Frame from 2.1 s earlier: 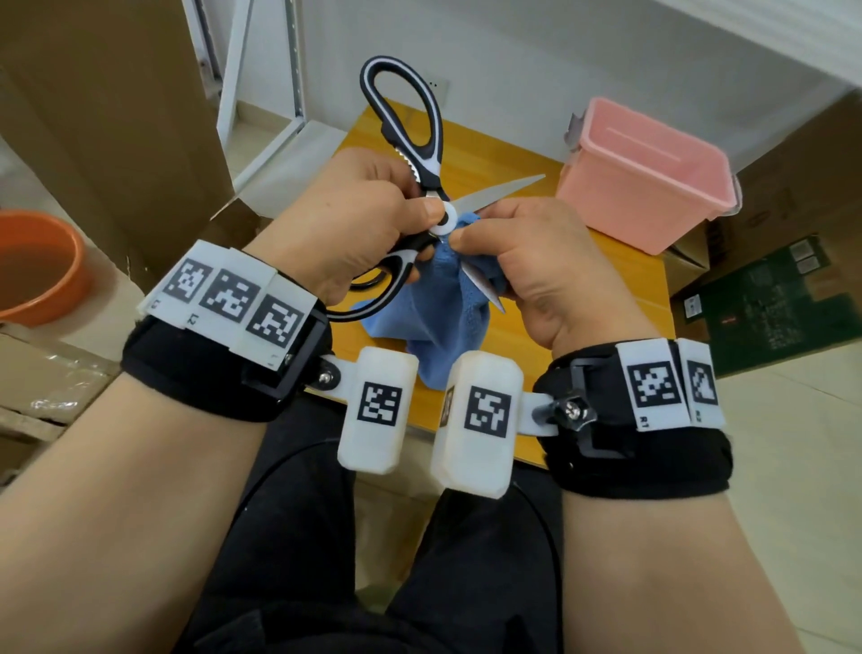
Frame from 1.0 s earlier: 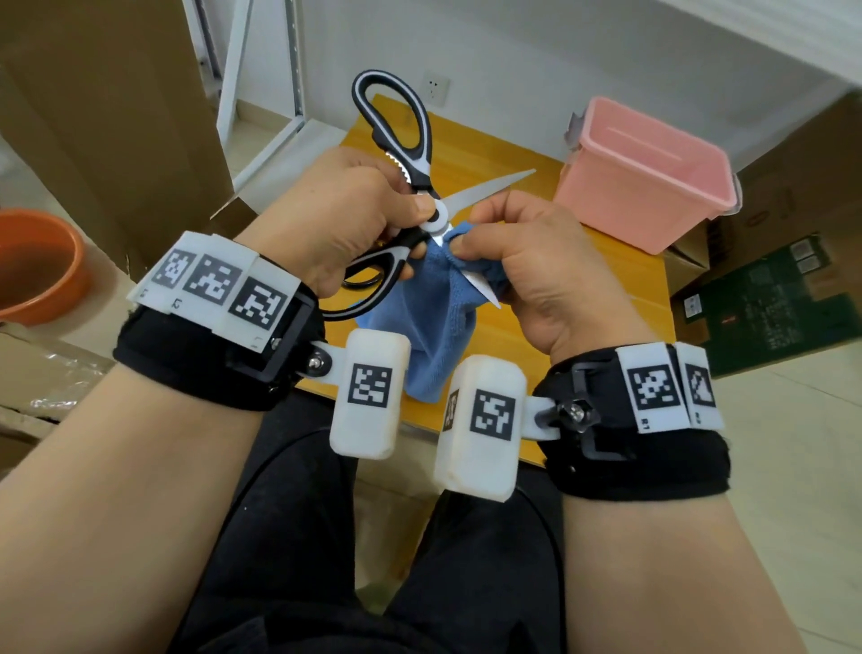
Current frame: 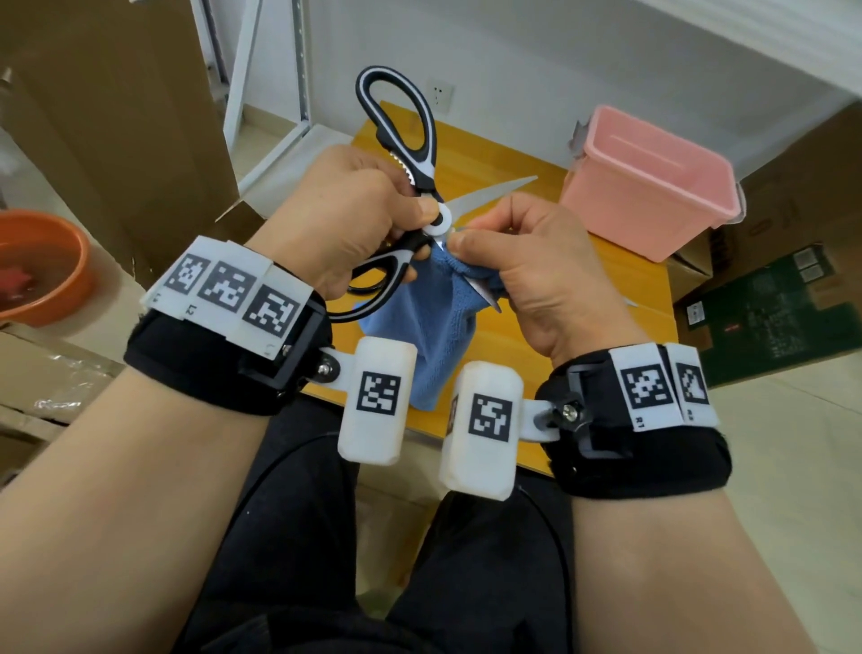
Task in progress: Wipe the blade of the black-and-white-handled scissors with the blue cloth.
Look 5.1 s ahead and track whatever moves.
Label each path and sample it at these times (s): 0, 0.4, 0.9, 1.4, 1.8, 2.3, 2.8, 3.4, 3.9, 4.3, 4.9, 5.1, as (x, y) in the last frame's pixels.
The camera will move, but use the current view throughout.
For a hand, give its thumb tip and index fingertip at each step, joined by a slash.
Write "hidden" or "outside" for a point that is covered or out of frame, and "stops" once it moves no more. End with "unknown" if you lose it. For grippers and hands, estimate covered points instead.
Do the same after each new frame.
black-and-white-handled scissors: (432, 217) (426, 227) (418, 234) (423, 230) (426, 227) (404, 212) (409, 220) (403, 225) (395, 230) (392, 214) (401, 217) (412, 229)
blue cloth: (428, 317) (427, 324) (428, 327) (427, 323) (428, 326) (436, 320) (419, 312) (427, 325) (424, 336) (458, 324) (436, 330) (436, 322)
left hand: (428, 208)/(418, 216) (421, 223)/(413, 225) (417, 229)/(413, 233) (423, 226)/(416, 231) (426, 224)/(420, 227) (404, 211)/(401, 213) (408, 215)/(403, 221) (398, 223)/(393, 216) (389, 234)/(384, 229) (389, 216)/(388, 219) (397, 218)/(391, 216) (407, 226)/(400, 231)
right hand: (448, 244)/(473, 243) (444, 261)/(470, 258) (436, 259)/(454, 257) (435, 251)/(457, 247) (445, 256)/(468, 251) (459, 244)/(476, 251) (425, 228)/(441, 231) (429, 265)/(451, 259) (429, 280)/(451, 274) (475, 234)/(492, 239) (433, 261)/(452, 254) (433, 249)/(462, 245)

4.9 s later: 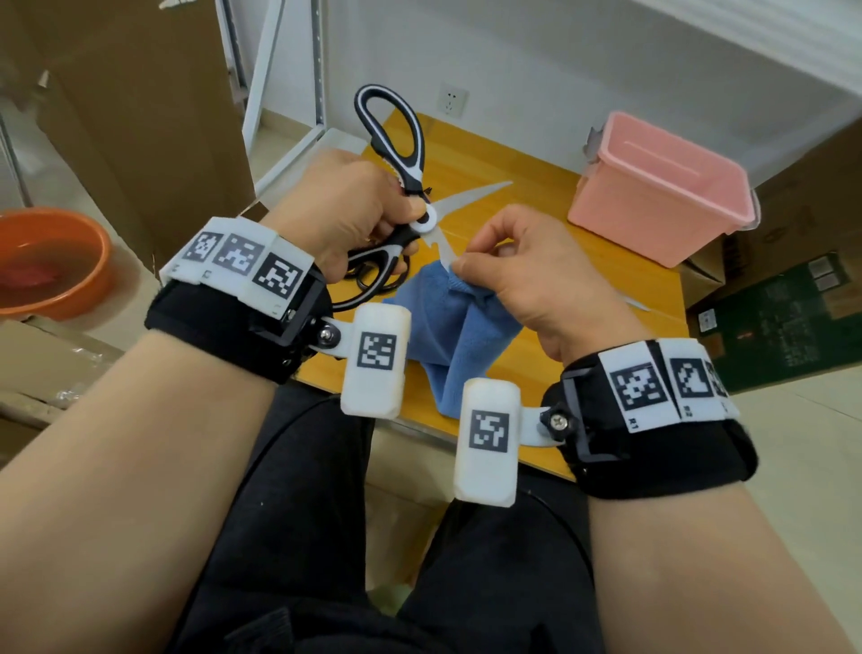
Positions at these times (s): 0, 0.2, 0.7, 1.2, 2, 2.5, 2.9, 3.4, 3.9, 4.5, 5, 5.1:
black-and-white-handled scissors: (420, 217) (431, 229) (430, 216) (434, 206) (428, 176) (424, 175) (409, 170) (396, 155) (421, 177) (439, 177) (410, 164) (408, 170)
blue cloth: (453, 328) (452, 320) (455, 321) (457, 317) (456, 305) (453, 307) (445, 301) (463, 295) (433, 269) (441, 265) (442, 297) (450, 302)
left hand: (416, 218)/(411, 216) (427, 226)/(420, 230) (428, 214)/(421, 214) (433, 204)/(432, 201) (429, 176)/(422, 172) (422, 176)/(416, 164) (406, 172)/(403, 164) (393, 153)/(390, 153) (417, 176)/(410, 181) (434, 173)/(427, 173) (406, 164)/(401, 160) (404, 172)/(400, 169)
right hand: (450, 260)/(470, 254) (451, 249)/(480, 244) (444, 246)/(486, 244) (460, 241)/(497, 237) (470, 240)/(494, 221) (465, 233)/(486, 217) (468, 244)/(478, 222) (498, 206)/(511, 179) (446, 190)/(442, 195) (454, 205)/(464, 158) (462, 235)/(466, 184) (468, 236)/(466, 192)

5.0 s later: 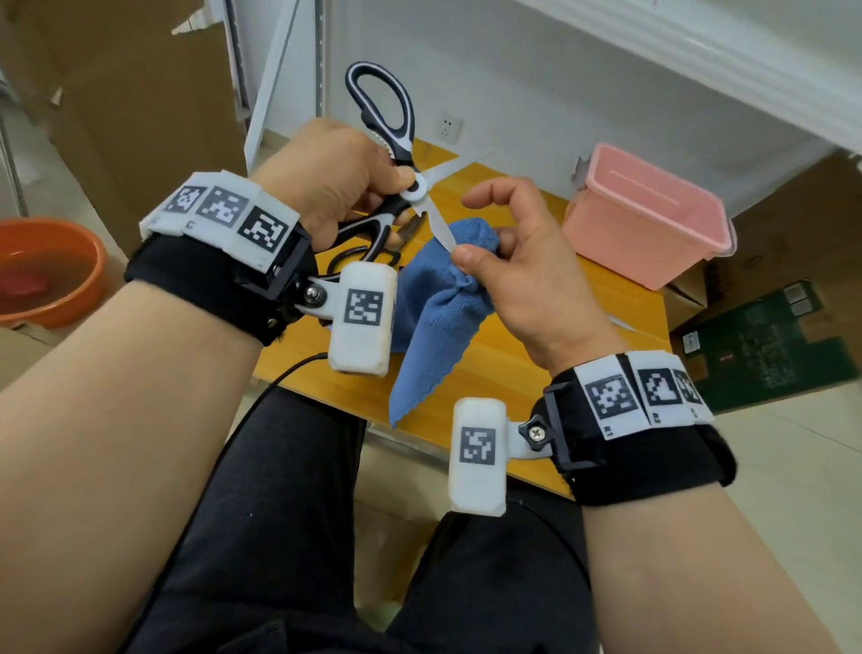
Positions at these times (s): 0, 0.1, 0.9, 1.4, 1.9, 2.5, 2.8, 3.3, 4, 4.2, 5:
black-and-white-handled scissors: (411, 186) (409, 191) (436, 223) (445, 229) (433, 248) (432, 239) (426, 230) (419, 237) (417, 229) (434, 232) (420, 223)
blue cloth: (439, 310) (446, 316) (448, 309) (456, 312) (449, 331) (457, 335) (456, 339) (481, 328) (447, 353) (451, 326) (444, 339)
left hand: (408, 186)/(403, 183) (405, 193)/(401, 190) (435, 218)/(429, 222) (441, 226)/(441, 218) (430, 243)/(418, 240) (433, 241)/(424, 231) (427, 232)/(421, 219) (414, 234)/(413, 237) (416, 227)/(415, 221) (430, 230)/(430, 229) (422, 220)/(418, 212)
right hand: (459, 253)/(463, 206) (464, 254)/(464, 214) (446, 238)/(455, 231) (454, 247)/(470, 243) (450, 290)/(468, 286) (459, 302)/(477, 294) (458, 306)/(480, 297) (478, 267)/(493, 262) (446, 296)/(464, 291) (443, 260)/(467, 257) (448, 275)/(466, 276)

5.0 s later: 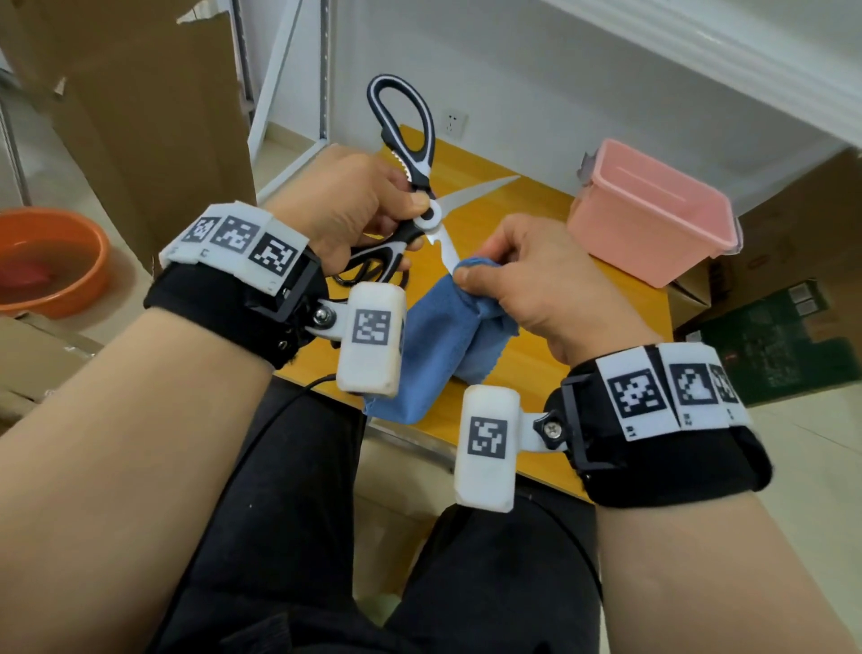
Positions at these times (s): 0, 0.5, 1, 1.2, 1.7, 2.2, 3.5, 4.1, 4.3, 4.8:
black-and-white-handled scissors: (424, 214) (407, 209) (424, 235) (424, 243) (422, 258) (424, 274) (430, 284) (430, 279) (424, 281) (419, 264)
blue cloth: (447, 332) (468, 325) (486, 315) (492, 312) (448, 310) (439, 331) (440, 341) (437, 337) (439, 334) (454, 326)
left hand: (426, 211)/(423, 203) (403, 206)/(410, 206) (423, 230)/(422, 234) (425, 241)/(421, 244) (420, 251)/(413, 256) (423, 265)/(413, 265) (429, 275)/(419, 268) (425, 269)/(413, 266) (422, 273)/(409, 272) (420, 257)/(412, 264)
right hand: (451, 267)/(470, 268) (497, 252)/(513, 253) (510, 232)/(520, 222) (514, 231)/(507, 218) (468, 232)/(453, 218) (447, 260)/(452, 249) (463, 266)/(481, 263) (464, 260)/(478, 261) (462, 262)/(474, 251) (476, 239)/(476, 225)

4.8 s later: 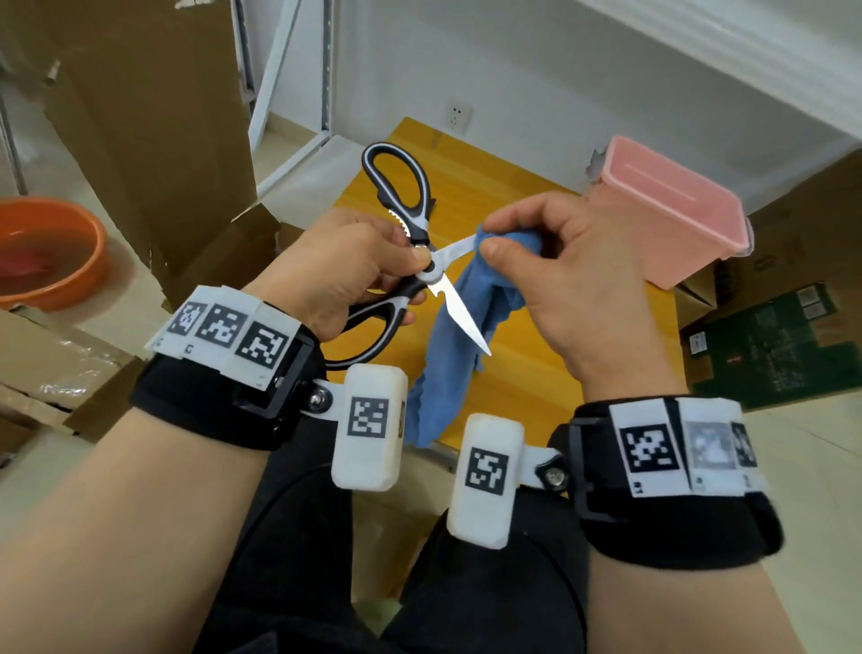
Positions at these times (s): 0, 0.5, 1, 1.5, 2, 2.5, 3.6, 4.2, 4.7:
blue cloth: (461, 330) (457, 345) (450, 354) (453, 348) (446, 348) (449, 350) (511, 300) (457, 336) (457, 335)
right hand: (485, 240)/(487, 226) (477, 256)/(492, 240) (462, 258)/(477, 250) (479, 251)/(502, 251) (470, 256)/(487, 253) (473, 248)/(494, 247) (573, 217)/(572, 196) (494, 243)/(485, 233) (486, 243)/(486, 238)

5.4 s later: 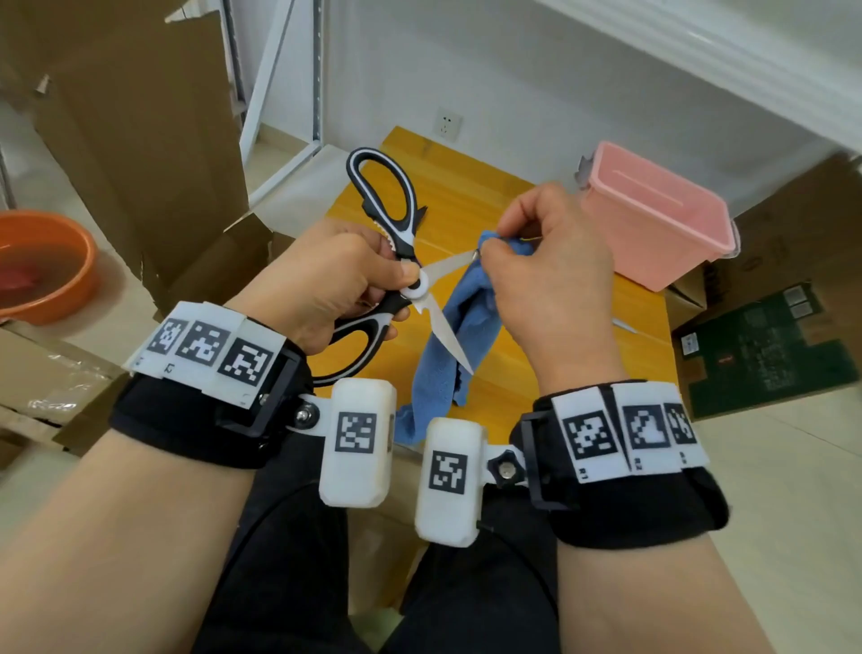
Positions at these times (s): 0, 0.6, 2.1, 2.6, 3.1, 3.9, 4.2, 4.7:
black-and-white-handled scissors: (412, 282) (405, 273) (408, 271) (410, 279) (416, 271) (418, 257) (425, 266) (422, 266)
blue cloth: (455, 330) (445, 334) (417, 309) (445, 298) (450, 260) (446, 226) (459, 278) (447, 230)
left hand: (411, 276)/(406, 276) (404, 266)/(399, 276) (412, 263)/(405, 266) (408, 270)/(406, 278) (417, 260)/(413, 264) (417, 249)/(423, 253) (423, 258)/(416, 269) (419, 257)/(420, 269)
right hand: (496, 244)/(498, 231) (466, 245)/(462, 231) (427, 250)/(457, 236) (470, 236)/(507, 249) (445, 237)/(495, 245) (433, 228)/(468, 211) (468, 231)/(492, 233) (447, 229)/(468, 217)

